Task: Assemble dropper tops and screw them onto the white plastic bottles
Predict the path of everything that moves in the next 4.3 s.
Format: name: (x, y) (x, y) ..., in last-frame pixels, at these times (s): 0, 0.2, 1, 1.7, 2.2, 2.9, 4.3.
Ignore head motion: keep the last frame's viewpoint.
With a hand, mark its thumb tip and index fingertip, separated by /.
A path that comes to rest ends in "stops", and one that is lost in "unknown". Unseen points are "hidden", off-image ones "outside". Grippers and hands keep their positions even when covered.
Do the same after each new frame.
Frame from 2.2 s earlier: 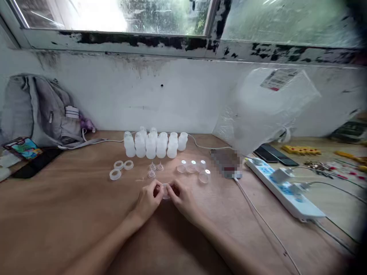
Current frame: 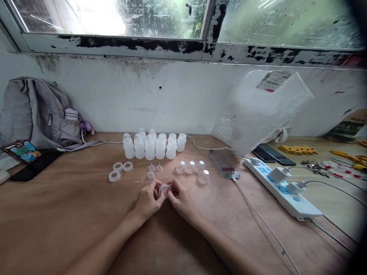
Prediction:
translucent screw collar ring: (165, 190) (164, 191) (159, 187) (158, 189) (156, 189) (152, 183) (156, 182)
clear silicone dropper tip: (165, 188) (164, 189) (164, 186) (163, 188) (158, 187) (153, 181) (155, 180)
white plastic bottle: (162, 139) (162, 139) (162, 139) (162, 139) (162, 139) hidden (171, 181)
left hand: (163, 192)/(163, 188) (162, 193)/(163, 188) (159, 185)/(161, 180) (163, 192)/(163, 185) (158, 191)/(161, 185) (152, 184)/(154, 180) (155, 182)/(157, 180)
right hand: (168, 190)/(166, 188) (168, 193)/(166, 189) (169, 184)/(166, 178) (169, 186)/(168, 189) (175, 167)/(174, 169) (166, 139)/(163, 139) (170, 190)/(173, 173)

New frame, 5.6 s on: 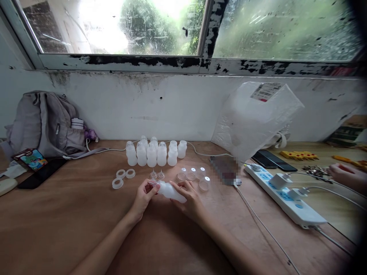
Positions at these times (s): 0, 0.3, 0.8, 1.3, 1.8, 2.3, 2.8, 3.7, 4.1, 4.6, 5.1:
translucent screw collar ring: (159, 187) (157, 189) (157, 186) (159, 188) (158, 192) (160, 190) (161, 190) (162, 193) (163, 195) (161, 182) (173, 189)
clear silicone dropper tip: (154, 185) (152, 186) (153, 185) (153, 187) (154, 188) (154, 189) (155, 190) (157, 192) (158, 196) (157, 178) (176, 183)
white plastic bottle: (172, 192) (171, 194) (172, 193) (175, 189) (175, 193) (177, 191) (177, 191) (179, 193) (178, 196) (175, 190) (166, 211)
left hand: (159, 186)/(158, 185) (157, 184)/(157, 188) (157, 184)/(158, 180) (160, 187)/(158, 181) (158, 186)/(163, 192) (159, 185)/(161, 184) (165, 193)/(161, 184) (167, 196)/(165, 187) (169, 202)/(167, 190) (170, 202)/(164, 180) (170, 201)/(176, 208)
right hand: (175, 197)/(170, 182) (174, 200)/(168, 184) (173, 199)/(170, 183) (175, 190)/(176, 178) (175, 196)/(178, 187) (178, 187)/(179, 186) (178, 187)/(179, 185) (181, 186)/(181, 188) (181, 184)/(181, 191) (181, 182)/(171, 189) (178, 199)/(171, 183)

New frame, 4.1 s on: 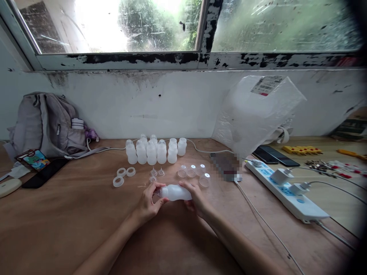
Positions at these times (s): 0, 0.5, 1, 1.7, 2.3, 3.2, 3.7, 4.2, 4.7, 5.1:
translucent screw collar ring: (163, 192) (161, 179) (173, 186) (166, 187) (165, 186) (175, 123) (168, 139) (167, 134) (163, 167) (162, 168)
clear silicone dropper tip: (158, 193) (156, 176) (175, 180) (167, 180) (167, 181) (179, 123) (175, 133) (171, 146) (165, 162) (165, 163)
white plastic bottle: (178, 193) (175, 187) (165, 207) (164, 212) (164, 207) (167, 127) (164, 143) (164, 140) (156, 182) (155, 182)
left hand: (168, 199)/(167, 187) (169, 198)/(164, 178) (169, 198)/(175, 204) (172, 211)/(174, 211) (175, 211)/(172, 209) (156, 188)/(153, 174) (155, 188)/(152, 174) (155, 186)/(152, 173) (161, 190)/(152, 171) (159, 188)/(153, 173)
right hand: (181, 181)/(181, 188) (181, 179)/(171, 186) (177, 196)/(171, 180) (160, 187)/(160, 188) (156, 185)/(159, 187) (172, 126)/(176, 118) (165, 141)/(166, 137) (168, 131)/(168, 131) (164, 163)/(164, 165) (182, 168)/(179, 164)

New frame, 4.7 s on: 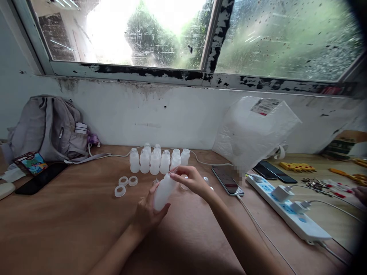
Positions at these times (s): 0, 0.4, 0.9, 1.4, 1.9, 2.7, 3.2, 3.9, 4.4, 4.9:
translucent screw collar ring: (170, 179) (168, 180) (176, 185) (177, 181) (174, 183) (173, 180) (181, 134) (166, 149) stops
clear silicone dropper tip: (173, 174) (171, 174) (180, 181) (181, 177) (178, 179) (177, 176) (185, 133) hidden hidden hidden
white plastic bottle: (163, 195) (160, 193) (163, 197) (164, 196) (162, 198) (163, 195) (172, 137) (165, 154) stops
clear plastic dome cap: (186, 183) (186, 183) (188, 171) (182, 175) (178, 179) (177, 176) (186, 133) (167, 146) stops
left hand: (167, 203)/(159, 183) (164, 201)/(158, 184) (166, 205)/(163, 188) (166, 204)/(164, 187) (166, 205)/(162, 190) (167, 202)/(162, 186) (157, 196)/(155, 183) (154, 195)/(152, 186) (146, 190)/(144, 177) (136, 188)/(134, 177)
right hand: (173, 175)/(171, 176) (186, 179)/(183, 176) (193, 162)/(192, 170) (184, 170)/(185, 177) (180, 172)/(182, 178) (178, 169)/(181, 176) (185, 131)/(186, 129) (164, 147)/(167, 145) (171, 144)/(169, 143) (158, 195)/(157, 188)

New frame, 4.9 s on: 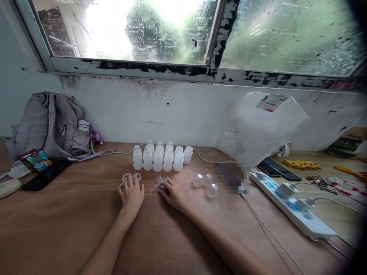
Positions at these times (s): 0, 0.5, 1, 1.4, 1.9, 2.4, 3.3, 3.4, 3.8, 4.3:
translucent screw collar ring: (123, 188) (150, 191) (159, 187) (161, 190) (162, 190) (161, 188) (159, 190) (159, 188) (163, 185) (167, 184)
clear silicone dropper tip: (159, 188) (167, 186) (165, 186) (166, 188) (165, 189) (162, 188) (160, 189) (160, 187) (164, 183) (168, 181)
left hand: (140, 185)/(137, 174) (155, 192)/(154, 185) (161, 191)/(159, 182) (165, 196)/(162, 186) (164, 195)/(165, 185) (159, 192)/(162, 183) (159, 193)/(159, 185) (159, 193)/(160, 185) (164, 188)/(163, 181) (167, 184)/(165, 181)
right hand: (161, 191)/(160, 185) (169, 189)/(167, 183) (166, 191)/(162, 184) (165, 189)/(164, 181) (166, 190)/(161, 184) (165, 189)/(160, 182) (163, 191)/(160, 185) (163, 193)/(160, 185) (168, 188)/(165, 183) (171, 185)/(167, 181)

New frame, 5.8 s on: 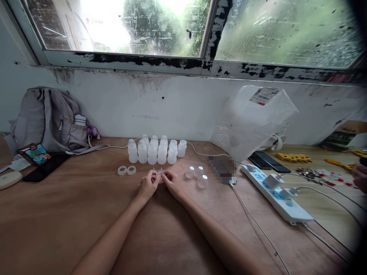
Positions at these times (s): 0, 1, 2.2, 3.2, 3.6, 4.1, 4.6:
left hand: (159, 176)/(159, 177) (159, 177)/(157, 180) (158, 179)/(158, 176) (162, 179)/(160, 174) (163, 180)/(160, 176) (163, 185)/(162, 176) (157, 182)/(160, 176)
right hand: (163, 175)/(159, 175) (162, 177)/(160, 178) (163, 178)/(160, 175) (164, 173)/(162, 174) (165, 171)/(165, 176) (166, 170)/(165, 172) (170, 162)/(178, 155)

